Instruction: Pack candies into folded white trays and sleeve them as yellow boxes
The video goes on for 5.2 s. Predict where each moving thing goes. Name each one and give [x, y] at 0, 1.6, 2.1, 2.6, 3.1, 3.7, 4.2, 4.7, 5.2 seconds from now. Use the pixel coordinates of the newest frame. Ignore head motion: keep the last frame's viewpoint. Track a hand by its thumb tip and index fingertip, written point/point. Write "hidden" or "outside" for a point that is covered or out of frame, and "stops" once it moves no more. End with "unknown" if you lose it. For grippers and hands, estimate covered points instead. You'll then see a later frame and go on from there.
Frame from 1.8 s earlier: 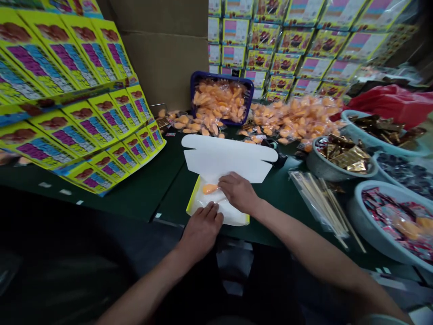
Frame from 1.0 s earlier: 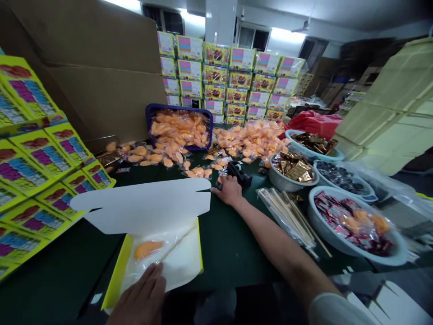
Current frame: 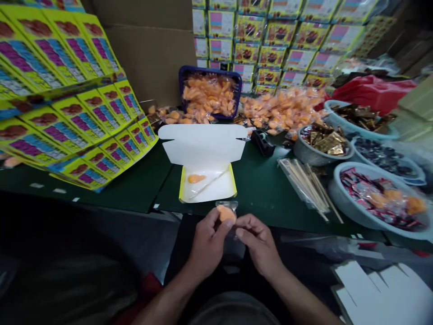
wrapped orange drumstick candy: [226, 214] [217, 179] stops
small foil tray: hidden hidden hidden hidden hidden outside outside [311, 188] [275, 189]
left hand: [233, 219]/[234, 218] [196, 201]/[200, 199] unknown
right hand: [239, 226]/[237, 223] [256, 209]/[254, 209] [389, 235]/[385, 233] [363, 173]/[356, 168] outside/[432, 165] outside outside [316, 215]/[321, 219] [351, 180]/[351, 178]

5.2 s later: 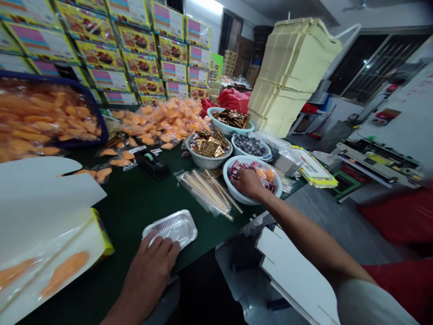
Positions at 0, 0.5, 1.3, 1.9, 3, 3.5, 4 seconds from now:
small foil tray: [171, 231] [172, 237] [177, 231] [178, 237] hidden hidden [184, 239]
red and pink candy sachet: hidden [174, 226] [161, 249] stops
bunch of orange candies and white sachets: hidden hidden hidden [110, 159] [124, 158] [127, 158] [152, 139]
left hand: [164, 252]/[177, 249] [173, 254]/[178, 253] [175, 254]/[184, 244] [183, 261]/[184, 247] unknown
right hand: [236, 181]/[236, 178] [191, 218]/[193, 209] unknown

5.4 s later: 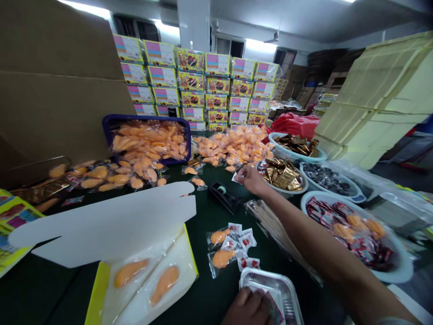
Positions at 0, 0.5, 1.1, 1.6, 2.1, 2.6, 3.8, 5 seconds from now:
small foil tray: [272, 298] [274, 305] [274, 306] [273, 304] [272, 303] outside [243, 276] [246, 274]
black tape dispenser: [225, 198] [225, 198] [224, 179] [228, 180] stops
gold foil packet: [194, 163] [194, 163] [194, 163] [191, 164] [206, 158] [211, 290] [285, 279] [285, 279]
small white and red sachet: [237, 178] [246, 198] [259, 226] [259, 226] [259, 226] [259, 226] hidden hidden
left hand: [280, 320]/[272, 315] outside/[272, 320] outside/[276, 321] unknown
right hand: [236, 179]/[238, 179] [231, 215]/[236, 188] [225, 188]/[233, 174] [196, 166]/[193, 161] [210, 166]/[211, 158] [222, 297]/[217, 280] [284, 244]/[278, 237] [233, 271]/[233, 266]

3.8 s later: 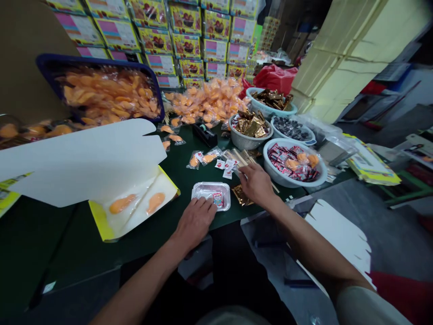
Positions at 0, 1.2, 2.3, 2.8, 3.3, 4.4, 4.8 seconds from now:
gold foil packet: [242, 195] [242, 195] [242, 195] [242, 195] [242, 195] [243, 192] [213, 234]
dark wrapped candy: hidden hidden hidden [278, 123] [209, 193] stops
left hand: [208, 212]/[214, 210] [200, 216]/[206, 203] [196, 210]/[204, 206] [201, 211]/[208, 202] [202, 211]/[206, 207] [203, 217]/[207, 200] [214, 234]/[207, 224]
right hand: [241, 173]/[239, 171] [204, 195]/[205, 194] [278, 128]/[279, 129] [275, 117]/[279, 117] [214, 189]/[214, 188] [244, 200]/[249, 196] [232, 241]/[221, 245]

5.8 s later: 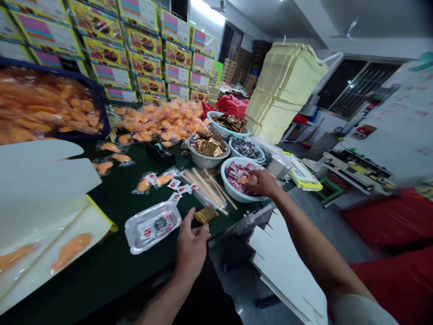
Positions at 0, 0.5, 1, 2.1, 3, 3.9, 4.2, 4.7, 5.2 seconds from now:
small foil tray: [153, 227] [153, 227] [153, 227] [153, 227] [153, 227] [153, 230] [150, 243] [145, 256] [141, 261]
gold foil packet: [206, 215] [205, 217] [205, 217] [205, 217] [205, 217] [205, 217] [205, 217] [200, 221] [195, 218]
wrapped orange candy piece: [245, 180] [247, 174] [250, 170] [261, 172] [174, 285] hidden hidden [144, 262] [144, 262]
left hand: [208, 222]/[194, 209] [209, 244]/[204, 230] [213, 252]/[214, 239] [257, 180]/[252, 176] [177, 293]/[173, 261] [151, 252]/[165, 230] [143, 272]/[163, 245] [129, 286]/[156, 258] [127, 296]/[130, 262]
right hand: [247, 182]/[247, 176] [252, 177]/[251, 177] [255, 170]/[258, 170] [261, 178]/[260, 174] [184, 274]/[186, 265] [164, 215]/[159, 207] [168, 239]/[162, 242] [214, 223]/[200, 217] [199, 226]/[196, 214]

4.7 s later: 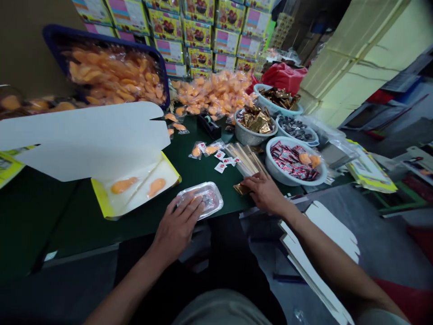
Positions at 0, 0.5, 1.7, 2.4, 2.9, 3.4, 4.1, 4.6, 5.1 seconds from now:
yellow and white folding box: [122, 165] [122, 165] [122, 165] [122, 165] [122, 165] [129, 178] [143, 197] [148, 204] [146, 203]
small foil tray: [202, 201] [201, 203] [200, 202] [135, 195] [140, 199] stops
gold foil packet: [242, 188] [241, 184] [200, 200] [129, 193] [129, 201] stops
wrapped orange candy piece: [200, 207] [200, 207] [201, 211] [140, 201] [135, 200] [135, 200] hidden hidden hidden
left hand: [191, 218]/[209, 205] [190, 223]/[195, 201] [138, 216]/[146, 206] [138, 226]/[129, 206] [52, 192]/[3, 180] [65, 184]/[62, 184] [89, 223]/[89, 205] [100, 233]/[91, 209] [101, 236]/[92, 212]
right hand: [255, 193]/[242, 185] [243, 191]/[242, 180] [207, 219]/[198, 200] [143, 209]/[125, 193] [163, 147]/[178, 134] [164, 155]/[160, 143] [170, 187]/[166, 179] unknown

